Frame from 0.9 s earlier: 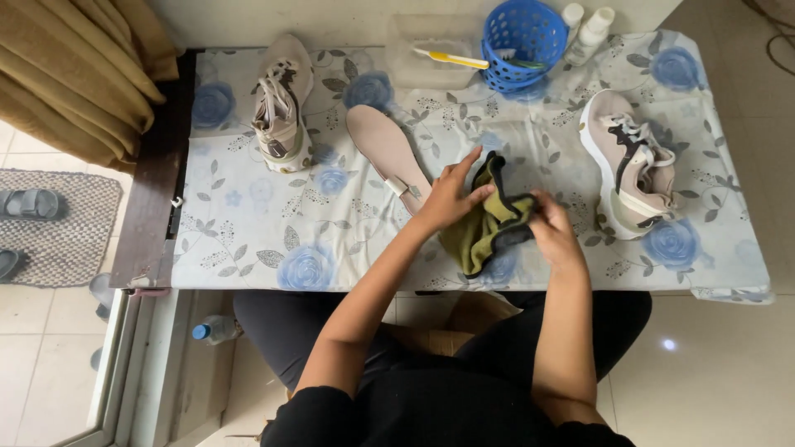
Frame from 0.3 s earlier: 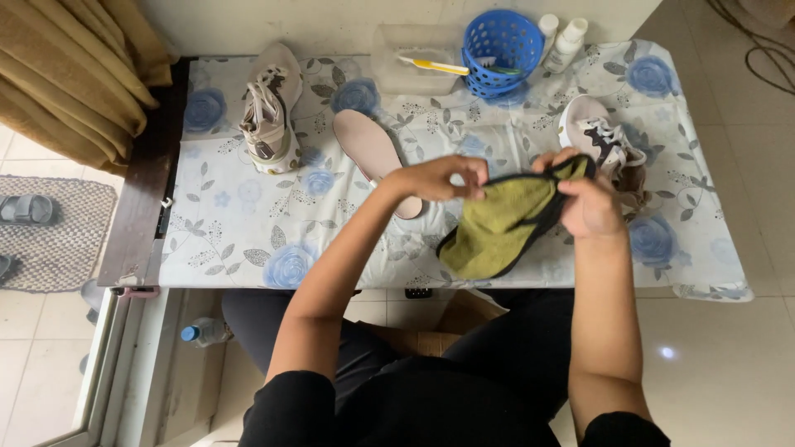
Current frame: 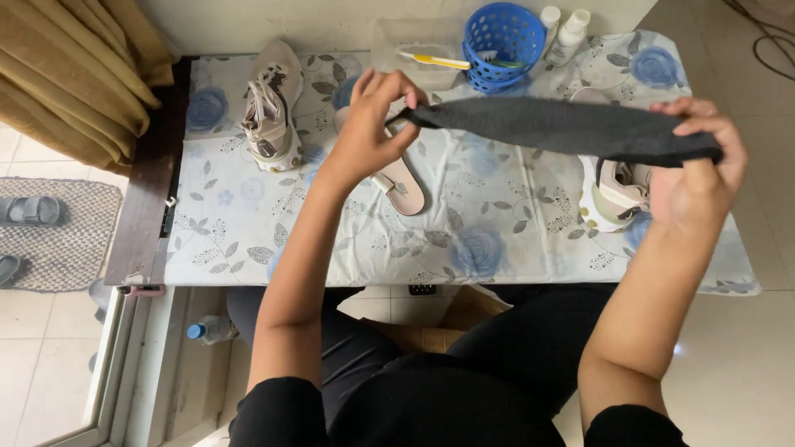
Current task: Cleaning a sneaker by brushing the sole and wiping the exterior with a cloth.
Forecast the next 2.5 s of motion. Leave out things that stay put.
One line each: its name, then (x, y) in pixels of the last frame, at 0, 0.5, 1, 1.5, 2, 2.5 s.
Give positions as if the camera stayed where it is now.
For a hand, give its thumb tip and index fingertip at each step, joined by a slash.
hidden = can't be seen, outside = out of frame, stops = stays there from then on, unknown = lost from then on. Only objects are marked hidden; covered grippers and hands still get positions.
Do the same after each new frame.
green and dark grey cloth: (565, 129) (481, 233) (456, 202) (486, 217) (453, 229) (556, 140)
left hand: (412, 129)/(419, 112) (422, 265)/(453, 263) (397, 228)/(398, 237) (421, 262)/(408, 265) (430, 269)/(426, 271) (411, 224)/(410, 207)
right hand: (668, 142)/(672, 142) (566, 288)/(547, 281) (509, 207)/(538, 200) (563, 211)/(569, 216) (444, 291)/(432, 248) (573, 126)/(582, 119)

